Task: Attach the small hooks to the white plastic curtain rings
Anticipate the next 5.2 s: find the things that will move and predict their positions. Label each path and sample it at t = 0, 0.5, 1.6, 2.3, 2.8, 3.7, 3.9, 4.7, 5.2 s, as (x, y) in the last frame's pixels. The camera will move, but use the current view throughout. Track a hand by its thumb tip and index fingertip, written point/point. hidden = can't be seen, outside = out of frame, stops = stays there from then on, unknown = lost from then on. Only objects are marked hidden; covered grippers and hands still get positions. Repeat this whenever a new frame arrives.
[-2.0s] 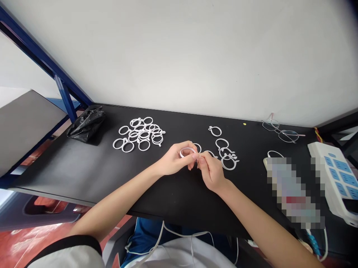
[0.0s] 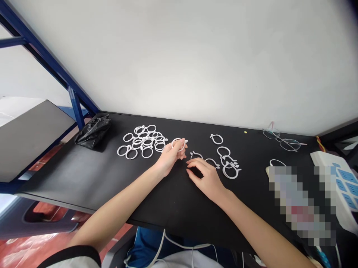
white plastic curtain ring: (178, 144) (183, 142) (163, 139) stops
left hand: (184, 138)/(185, 149) (189, 143)/(191, 146) (171, 136)/(181, 141) (160, 135)/(177, 134) (177, 136)/(185, 142) (192, 146)/(208, 157) (194, 147)/(205, 160) (200, 160)/(201, 159) (202, 162)/(205, 157)
right hand: (190, 169)/(187, 170) (192, 171)/(190, 177) (195, 172)/(192, 178) (192, 169)/(189, 170) (192, 168)/(189, 168) (197, 164)/(196, 162) (197, 163)/(196, 162) (201, 163)/(203, 157) (206, 157)/(204, 158)

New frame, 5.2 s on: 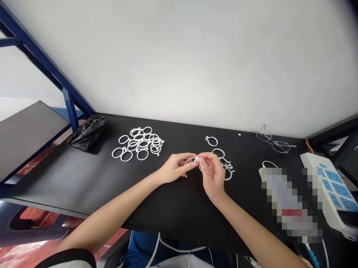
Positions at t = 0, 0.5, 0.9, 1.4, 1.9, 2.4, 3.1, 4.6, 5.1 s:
white plastic curtain ring: (192, 162) (190, 164) (189, 163) (188, 165) (187, 165) (185, 166) (185, 167) hidden hidden
white plastic curtain ring: (213, 141) (213, 141) (213, 141) (213, 141) (213, 141) (213, 141) (213, 141) (213, 141) (204, 148)
left hand: (197, 163)/(201, 159) (196, 164)/(195, 174) (195, 160)/(184, 170) (194, 162)/(189, 172) (192, 157)/(190, 170) (190, 163)/(186, 171) (189, 161)/(184, 174) (157, 138)/(163, 139) (165, 136)/(166, 142)
right hand: (201, 159)/(199, 159) (198, 159)/(197, 173) (195, 161)/(197, 174) (193, 161)/(192, 171) (193, 165)/(191, 172) (191, 167)/(191, 176) (190, 168)/(192, 178) (202, 151)/(200, 147) (207, 154)/(201, 151)

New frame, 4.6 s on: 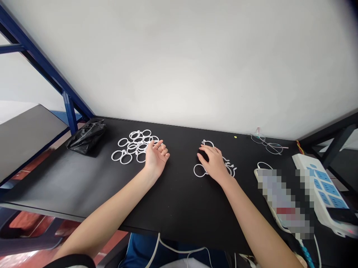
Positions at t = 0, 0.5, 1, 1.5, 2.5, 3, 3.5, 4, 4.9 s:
white plastic curtain ring: (208, 145) (202, 149) (197, 151) (198, 170) (198, 169) (195, 167) (194, 164) (192, 164) (189, 165)
left hand: (156, 141)/(162, 141) (164, 139)/(165, 144) (182, 149)/(181, 154) (196, 164)/(192, 162) (199, 171)/(194, 179) (198, 169)/(187, 178) (196, 165)/(188, 174) (195, 164)/(188, 174) (195, 166)/(192, 170)
right hand: (200, 153)/(198, 150) (205, 156)/(199, 153) (199, 155)/(197, 153) (195, 158)/(201, 168) (194, 156)/(197, 167) (194, 159)/(194, 163) (201, 156)/(200, 166) (196, 160)/(200, 171) (199, 159)/(202, 172)

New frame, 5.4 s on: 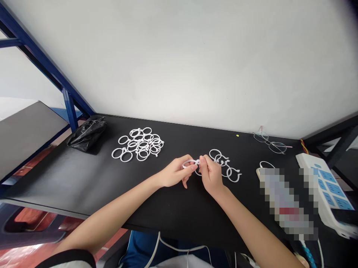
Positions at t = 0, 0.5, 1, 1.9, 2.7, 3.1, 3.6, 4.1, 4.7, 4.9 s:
white plastic curtain ring: (190, 164) (189, 163) (188, 163) (171, 147) (161, 149) (165, 154) (165, 154) hidden hidden hidden
white plastic curtain ring: (215, 154) (215, 154) (215, 154) (215, 154) (209, 157) (206, 158) (198, 165) (190, 162) (191, 155) (189, 154)
left hand: (197, 166)/(193, 169) (197, 165)/(193, 169) (196, 165)/(192, 168) (177, 147)/(171, 143) (166, 147)/(162, 143) (177, 148)/(178, 144) (201, 177)/(203, 161) (190, 159)/(183, 163) (186, 157)/(190, 153) (181, 157)/(190, 151)
right hand: (201, 158)/(203, 170) (200, 159)/(202, 170) (199, 158)/(201, 170) (206, 150)/(216, 141) (212, 155)/(204, 148) (210, 154)/(203, 149) (198, 158)/(197, 158) (193, 164)/(191, 156) (192, 163)/(190, 152) (194, 164)/(188, 152)

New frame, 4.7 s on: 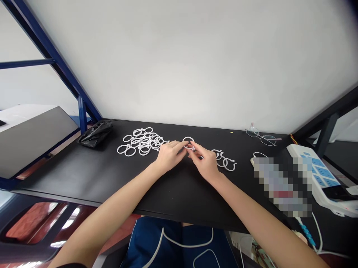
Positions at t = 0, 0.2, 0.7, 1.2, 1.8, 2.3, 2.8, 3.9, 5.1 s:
white plastic curtain ring: (189, 144) (186, 143) (181, 150) (179, 152) (178, 152) (180, 152) (179, 152) (178, 154) (169, 144)
left hand: (184, 147)/(188, 144) (180, 146)/(187, 141) (182, 144)/(179, 155) (179, 143)/(181, 154) (178, 144)/(182, 155) (181, 141)/(183, 154) (181, 142)/(182, 154) (184, 144)/(179, 158) (179, 144)/(171, 146)
right hand: (189, 150)/(187, 142) (191, 151)/(185, 141) (183, 157)/(183, 152) (184, 158)/(186, 164) (183, 160)/(186, 166) (184, 157)/(186, 162) (183, 158)/(186, 164) (182, 161)/(187, 168) (197, 159)/(188, 156)

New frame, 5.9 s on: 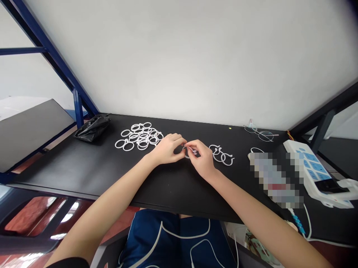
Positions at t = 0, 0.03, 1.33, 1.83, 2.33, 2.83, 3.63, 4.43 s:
white plastic curtain ring: (189, 152) (189, 152) (180, 143) (178, 145) (178, 145) stops
left hand: (184, 149)/(185, 148) (184, 151)/(186, 149) (186, 144)/(187, 140) (186, 144)/(182, 145) (186, 143)/(183, 146) (184, 143)/(180, 149) (181, 143)/(178, 149) (180, 144)/(177, 150)
right hand: (190, 148)/(186, 147) (190, 148)/(186, 148) (187, 147)/(185, 147) (185, 149)/(182, 150) (185, 148)/(183, 152) (187, 148)/(188, 156) stops

